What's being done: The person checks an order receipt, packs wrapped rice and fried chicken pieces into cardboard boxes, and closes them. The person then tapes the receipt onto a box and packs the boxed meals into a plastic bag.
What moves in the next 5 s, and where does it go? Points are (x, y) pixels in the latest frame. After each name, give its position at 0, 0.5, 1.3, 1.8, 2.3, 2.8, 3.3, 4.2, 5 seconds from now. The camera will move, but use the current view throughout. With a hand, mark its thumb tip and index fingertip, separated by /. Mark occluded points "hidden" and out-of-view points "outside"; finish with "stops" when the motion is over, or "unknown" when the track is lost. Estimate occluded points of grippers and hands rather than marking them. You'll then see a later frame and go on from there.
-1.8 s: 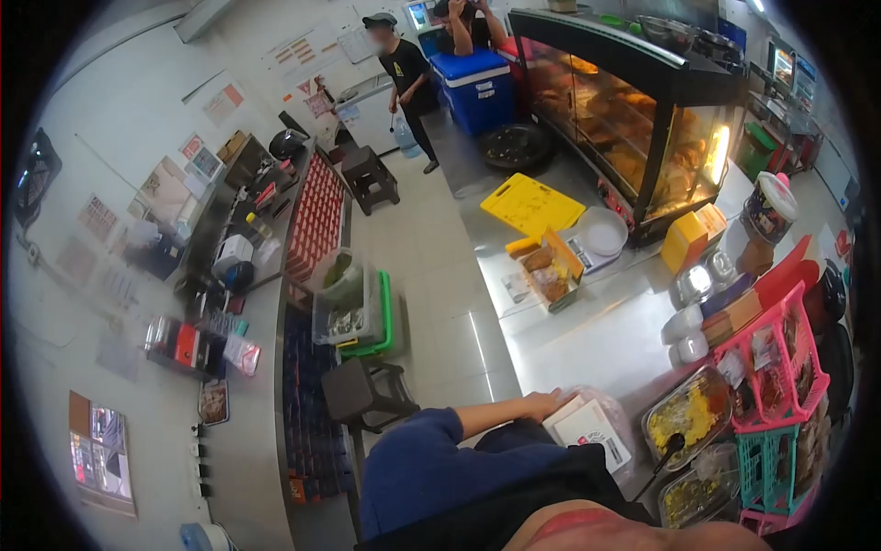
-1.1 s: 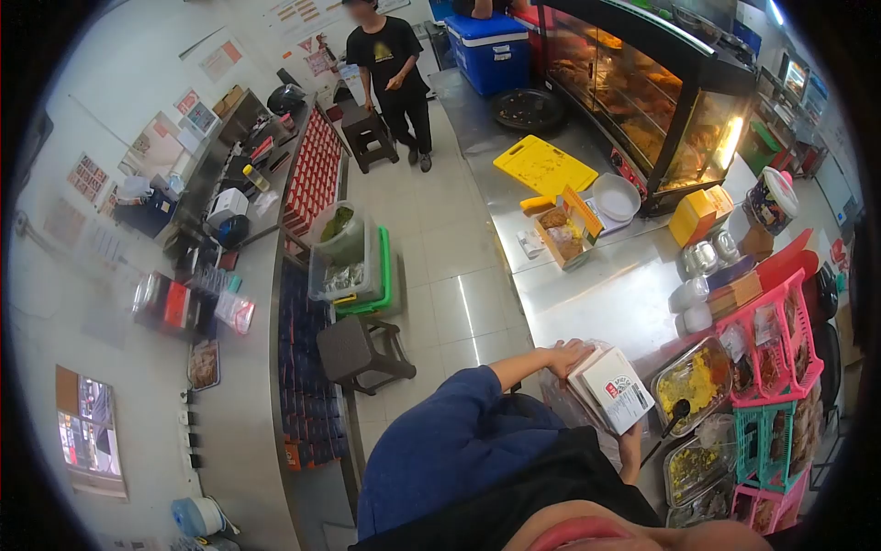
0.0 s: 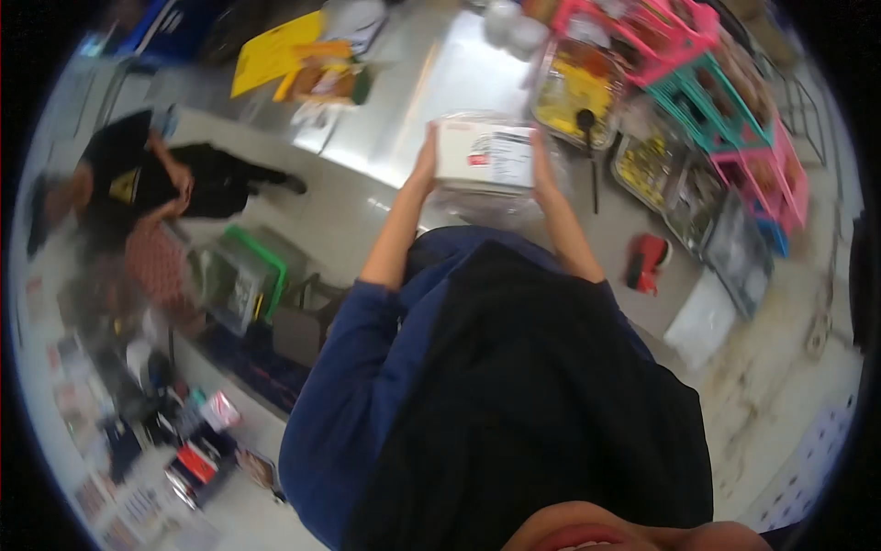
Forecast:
stack of white meal boxes with receipt: (485, 156) (480, 155) (620, 246) stops
clear plastic carrier bag: (482, 197) (489, 183) (479, 161) (529, 177) (631, 242) (650, 242) stops
small thin translucent plastic bag: hidden hidden hidden hidden (741, 255) (741, 255) (744, 247) (728, 237) (727, 241)
left hand: (430, 120)/(456, 129) (422, 148)/(443, 107) (397, 96)/(410, 82) (559, 119)/(563, 66) (722, 267)/(728, 214) (789, 287)/(788, 265) (763, 268)/(757, 262) (747, 250)/(749, 247) (756, 244)/(754, 244)
right hand: (536, 132)/(522, 128) (547, 154)/(544, 125) (590, 152)/(592, 151) (686, 227)/(682, 223) (741, 319)/(738, 312) (748, 275)/(753, 275) (752, 270)/(758, 268) stops

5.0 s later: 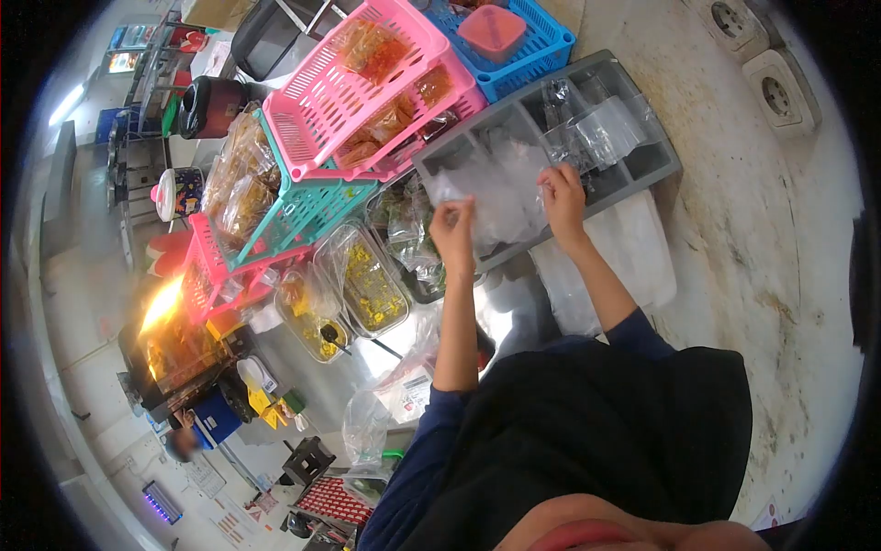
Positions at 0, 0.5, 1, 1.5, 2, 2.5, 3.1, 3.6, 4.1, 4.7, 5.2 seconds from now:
stack of white meal boxes with receipt: (406, 394) (406, 394) (406, 394) (406, 394) (406, 394) (406, 394) (406, 394) (415, 391) (414, 391) (386, 431) (398, 426)
clear plastic carrier bag: (387, 405) (387, 405) (434, 379) (402, 430) (380, 441) (391, 413) (380, 441) (424, 355) (443, 352) (410, 398) (393, 387)
small thin translucent plastic bag: (498, 197) (421, 264) (490, 332) (407, 363) (408, 365) hidden hidden hidden hidden hidden hidden
left hand: (475, 201)/(473, 209) (400, 313)/(386, 313) (368, 439)/(338, 440) (333, 486)/(318, 464) (315, 488)/(294, 464) (317, 491)/(300, 470) (346, 514)/(300, 496) (410, 421)/(375, 388) (403, 421)/(391, 412) (410, 421)/(410, 415) (368, 439)/(358, 429)
right hand: (541, 190)/(538, 181) (474, 275)/(460, 235) (452, 477)/(452, 468) (371, 426)/(368, 424) (381, 399)/(381, 391) (402, 438)/(402, 418) (405, 497)/(359, 495) (411, 396)/(407, 380) (412, 383)/(414, 371) (332, 481)/(318, 440) (355, 415)/(347, 406)

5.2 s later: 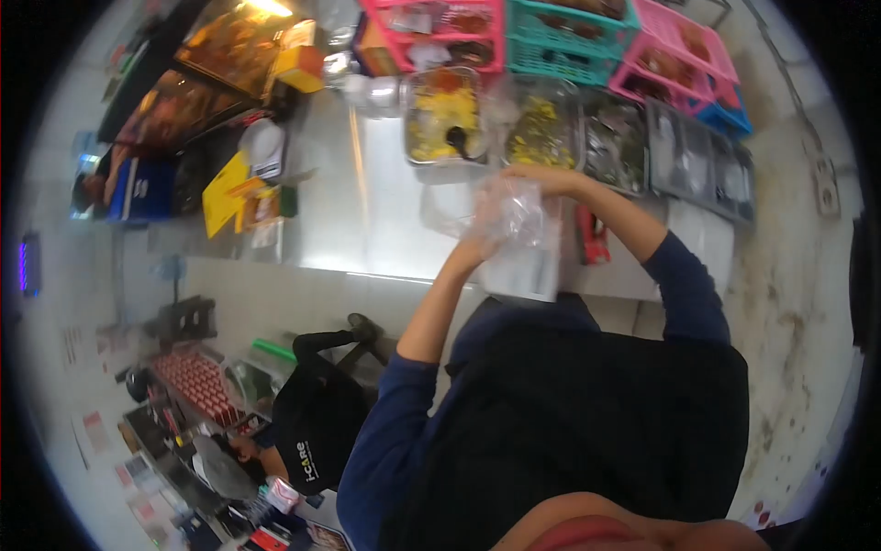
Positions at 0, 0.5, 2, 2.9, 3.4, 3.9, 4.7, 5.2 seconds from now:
stack of white meal boxes with receipt: (523, 255) (553, 227) (561, 244) (567, 245) (564, 248) (569, 240) (561, 238) (562, 240)
clear plastic carrier bag: (507, 225) (539, 238) (556, 256) (550, 227) (538, 238) stops
left hand: (517, 231)/(520, 208) (546, 241)/(538, 235) (568, 247)/(560, 247) (557, 237)/(546, 241) (554, 243)/(547, 244) (559, 241)/(548, 236) (556, 242)/(544, 243) (555, 240)/(542, 233)
right hand: (510, 197)/(495, 187) (570, 320)/(550, 298) (686, 145)/(704, 145) (592, 249)/(581, 240) (578, 297)/(571, 295) (658, 148)/(659, 147) (655, 148)/(659, 148) (653, 125)/(655, 118)

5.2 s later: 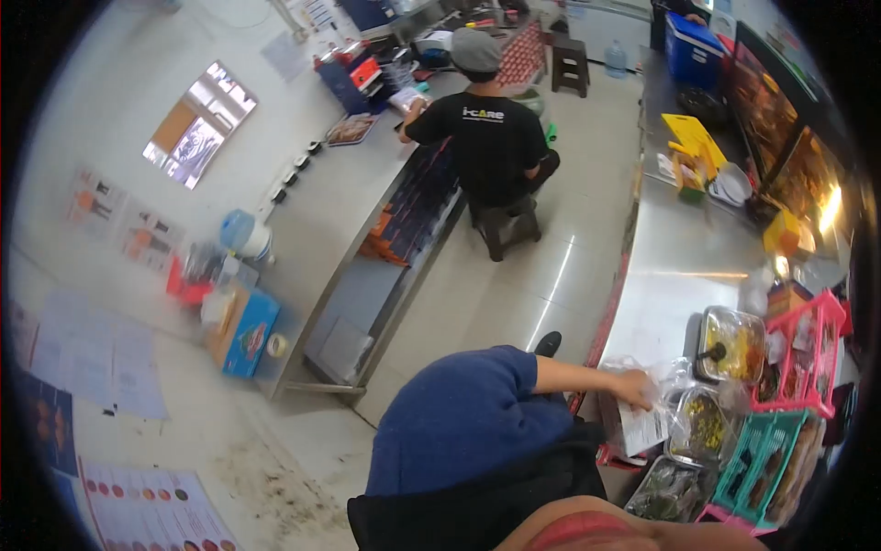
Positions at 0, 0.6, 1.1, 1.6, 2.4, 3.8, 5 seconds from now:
stack of white meal boxes with receipt: (639, 417) (649, 406) (650, 408) (648, 414) (647, 413) (644, 408) (647, 398)
left hand: (645, 410)/(650, 401) (648, 410)/(643, 406) (643, 415)/(643, 404) (643, 406)/(636, 402) (647, 405)/(645, 399) (635, 406)/(643, 396) (639, 398)/(660, 381)
right hand: (682, 529)/(684, 534) (638, 422)/(661, 415) (639, 411)/(656, 422) (633, 413)/(654, 420) (645, 416)/(656, 432) (643, 422)/(665, 426) (655, 423)/(678, 403)

